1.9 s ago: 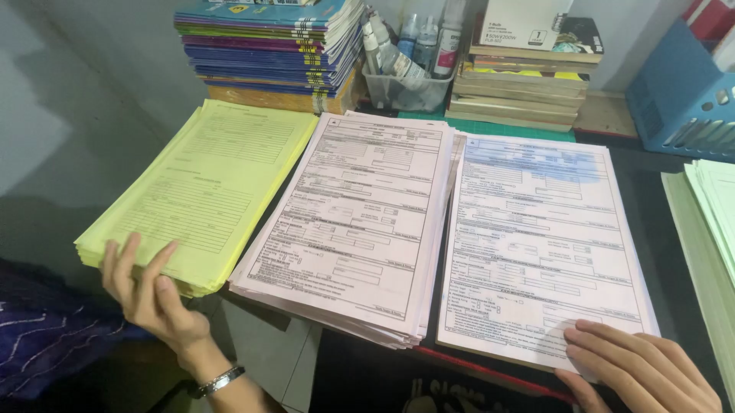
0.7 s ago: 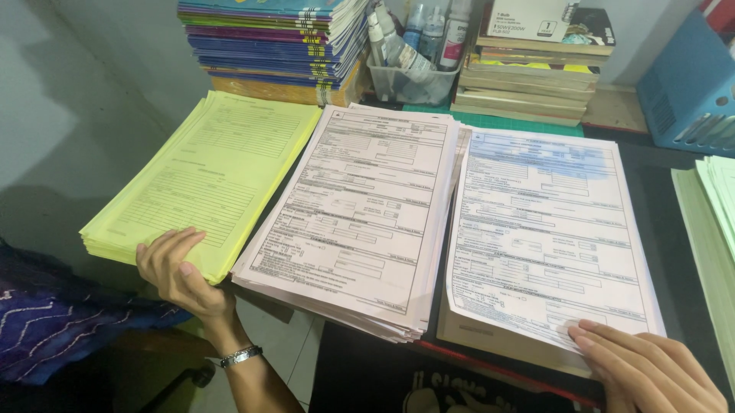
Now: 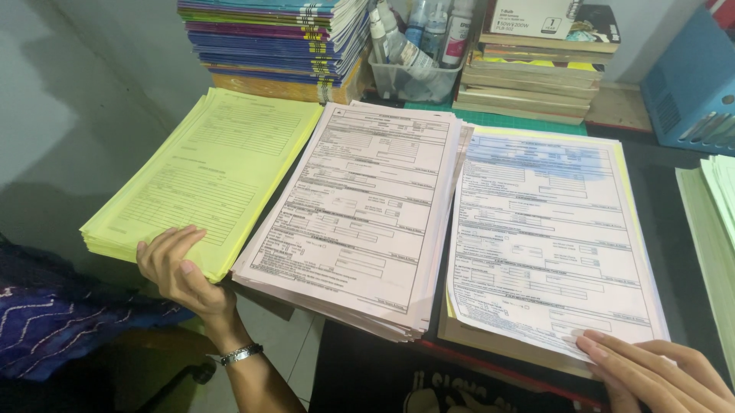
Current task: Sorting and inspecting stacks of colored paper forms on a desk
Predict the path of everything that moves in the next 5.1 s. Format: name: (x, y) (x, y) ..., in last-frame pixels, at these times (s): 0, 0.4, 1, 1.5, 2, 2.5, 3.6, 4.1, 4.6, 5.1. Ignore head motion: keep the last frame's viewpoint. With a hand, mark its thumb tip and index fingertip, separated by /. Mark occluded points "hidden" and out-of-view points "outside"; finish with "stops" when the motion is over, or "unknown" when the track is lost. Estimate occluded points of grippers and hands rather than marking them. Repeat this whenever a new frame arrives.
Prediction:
pink form with blue stain: (548, 235) (549, 237) (554, 237) (552, 243) (552, 280) (411, 237) (369, 200) (369, 208) stops
left hand: (185, 262)/(202, 236) (186, 263)/(201, 235) (255, 284)/(258, 261) (584, 360)/(589, 351) (516, 412)/(512, 358) (363, 304)/(362, 300) (315, 260)/(331, 246) (312, 303)/(328, 278) (370, 276)/(367, 253) (367, 278)/(364, 255)
right hand: (597, 357)/(587, 337) (596, 366)/(589, 345) (616, 360)/(615, 330) (602, 373)/(610, 355) outside/(598, 354) (600, 366)/(620, 342) (596, 362)/(603, 334) (597, 365)/(601, 335) (571, 381)/(576, 341) (598, 374)/(590, 354)

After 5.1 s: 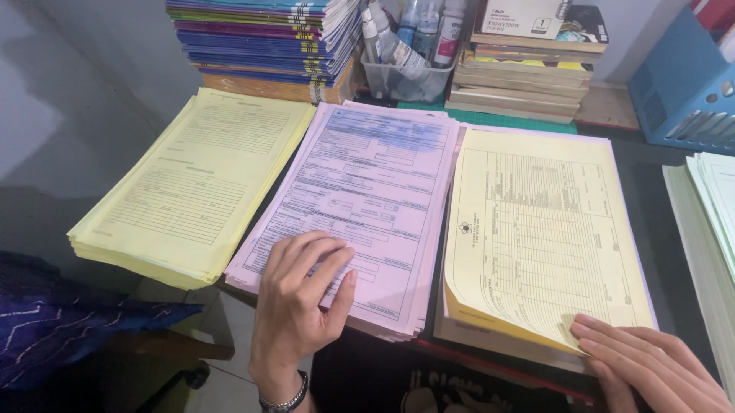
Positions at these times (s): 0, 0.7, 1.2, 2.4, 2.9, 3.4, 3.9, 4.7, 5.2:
yellow form with emblem: (540, 235) (543, 238) (538, 243) (475, 259) (236, 182) (203, 182) (213, 178) (197, 178) (199, 176)
left hand: (354, 274)/(352, 252) (541, 328)/(545, 317) (537, 339)/(550, 328) (419, 326)/(423, 310) (195, 251)/(191, 251) (147, 252)/(152, 246) (148, 251)/(162, 233) (143, 264)/(146, 236) (189, 265)/(199, 240)
right hand: (581, 364)/(573, 345) (583, 367)/(579, 346) (613, 387)/(603, 353) (588, 385)/(613, 346) (585, 363)/(589, 337) (588, 357)/(584, 340) (579, 361)/(580, 340) (574, 359)/(574, 339) (574, 353)/(576, 338)

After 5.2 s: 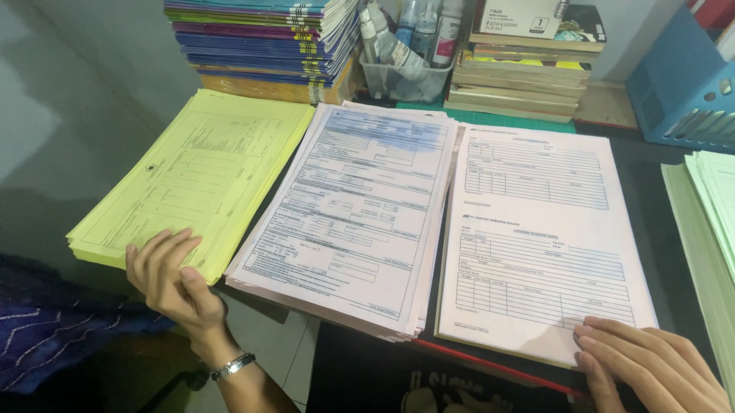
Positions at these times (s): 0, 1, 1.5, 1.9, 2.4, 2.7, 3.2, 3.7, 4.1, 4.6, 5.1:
pink form with two tables: (541, 234) (541, 234) (542, 235) (541, 241) (539, 244) (541, 244) (541, 245) (543, 250) (527, 267) (457, 262) (360, 209)
yellow form with emblem: hidden hidden hidden hidden (603, 161) (544, 237) stops
left hand: (189, 268)/(198, 242) (214, 267)/(203, 244) (211, 266)/(202, 244) (211, 267)/(201, 244) (210, 265)/(201, 244) (212, 275)/(201, 243) (439, 339)/(434, 317) (587, 366)/(587, 342) (471, 324)/(481, 322) (369, 313)/(374, 298) (293, 267)/(308, 250)
right hand: (575, 354)/(577, 339) (557, 374)/(557, 334) (592, 344)/(572, 346) (596, 352)/(585, 346) (626, 372)/(606, 340) (619, 360)/(598, 342) (613, 346)/(611, 322) (624, 356)/(605, 333) (596, 380)/(594, 345) (584, 369)/(586, 338) (585, 368)/(584, 336)

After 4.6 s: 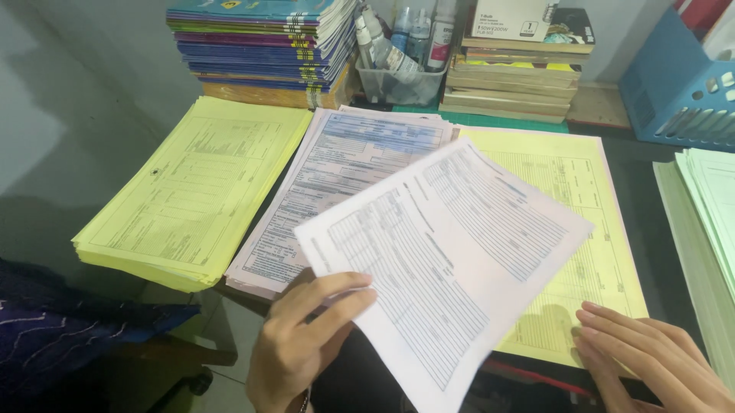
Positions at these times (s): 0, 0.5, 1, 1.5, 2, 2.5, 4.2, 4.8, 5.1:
pink form with two tables: (448, 258) (354, 208) (374, 214) (354, 203) stops
yellow form with emblem: (563, 270) (563, 270) (563, 270) (563, 270) (563, 270) (563, 270) (542, 241) (343, 232) (213, 182)
left hand: (361, 308)/(365, 293) (287, 263)/(301, 247) (310, 283)/(333, 265) (334, 312)/(331, 265) (360, 319)/(347, 270) (363, 275)/(354, 256) (519, 342)/(519, 333) (283, 327)/(286, 289) (173, 258)/(180, 246)
right hand: (571, 361)/(573, 330) (572, 360)/(570, 328) (559, 359)/(562, 326) (547, 373)/(554, 322) unknown

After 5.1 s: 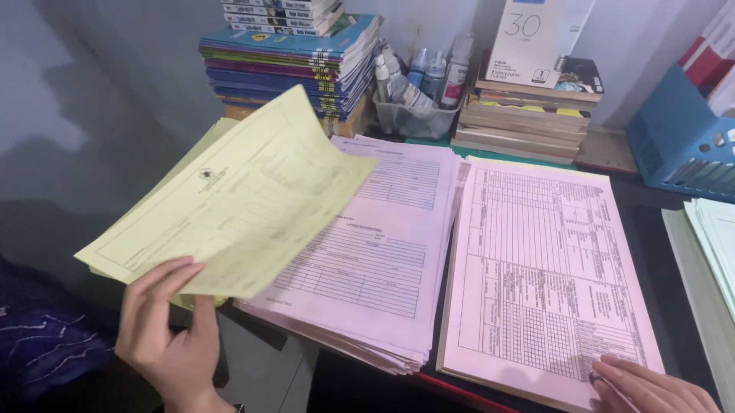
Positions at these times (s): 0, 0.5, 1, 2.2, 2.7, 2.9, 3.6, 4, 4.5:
yellow form with emblem: (235, 206) (216, 197) (222, 202) (214, 202) (221, 204) stops
pink form with dense grid: (542, 270) (542, 270) (542, 270) (542, 270) (543, 273) (545, 269) (547, 272) (515, 271) (361, 229)
left hand: (188, 277)/(196, 266) (160, 265)/(169, 252) (149, 264)/(164, 247) (177, 287)/(191, 257) (171, 287)/(185, 257) (227, 300)/(227, 273) outside/(563, 386) (462, 332)/(466, 325) (310, 294)/(318, 280)
right hand: (592, 406)/(596, 364) outside/(589, 370) (590, 402)/(596, 372) outside/(570, 371) (594, 392)/(590, 369) (608, 387)/(600, 372) (595, 411)/(591, 386) (584, 391)/(584, 374) (577, 400)/(577, 375)

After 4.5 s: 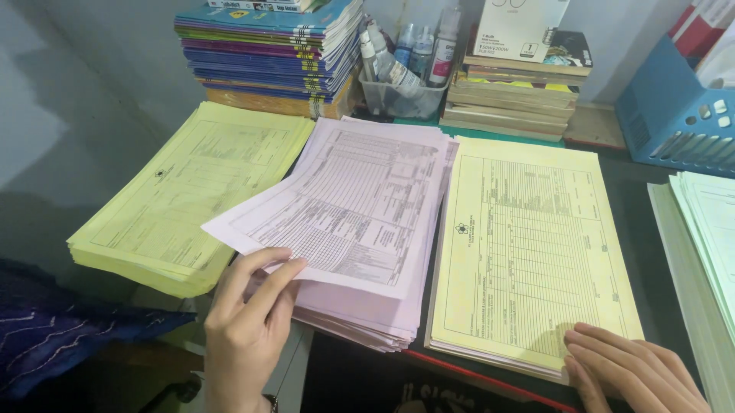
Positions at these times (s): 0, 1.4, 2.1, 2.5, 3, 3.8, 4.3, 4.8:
yellow form with emblem: (531, 247) (531, 247) (531, 247) (536, 247) (533, 251) (529, 269) (517, 278) (507, 275)
left hand: (297, 276)/(303, 261) (303, 303)/(309, 278) (328, 326)/(321, 288) (330, 322)/(324, 288) (446, 353)/(442, 327) (492, 364)/(506, 342) (442, 329)/(445, 322) (435, 325)/(440, 313)
right hand: (562, 369)/(562, 345) (565, 367)/(565, 348) (558, 374)/(559, 347) (581, 364)/(572, 356) (586, 382)/(579, 360) outside/(576, 354) (582, 390)/(576, 356) (568, 384)/(577, 355)

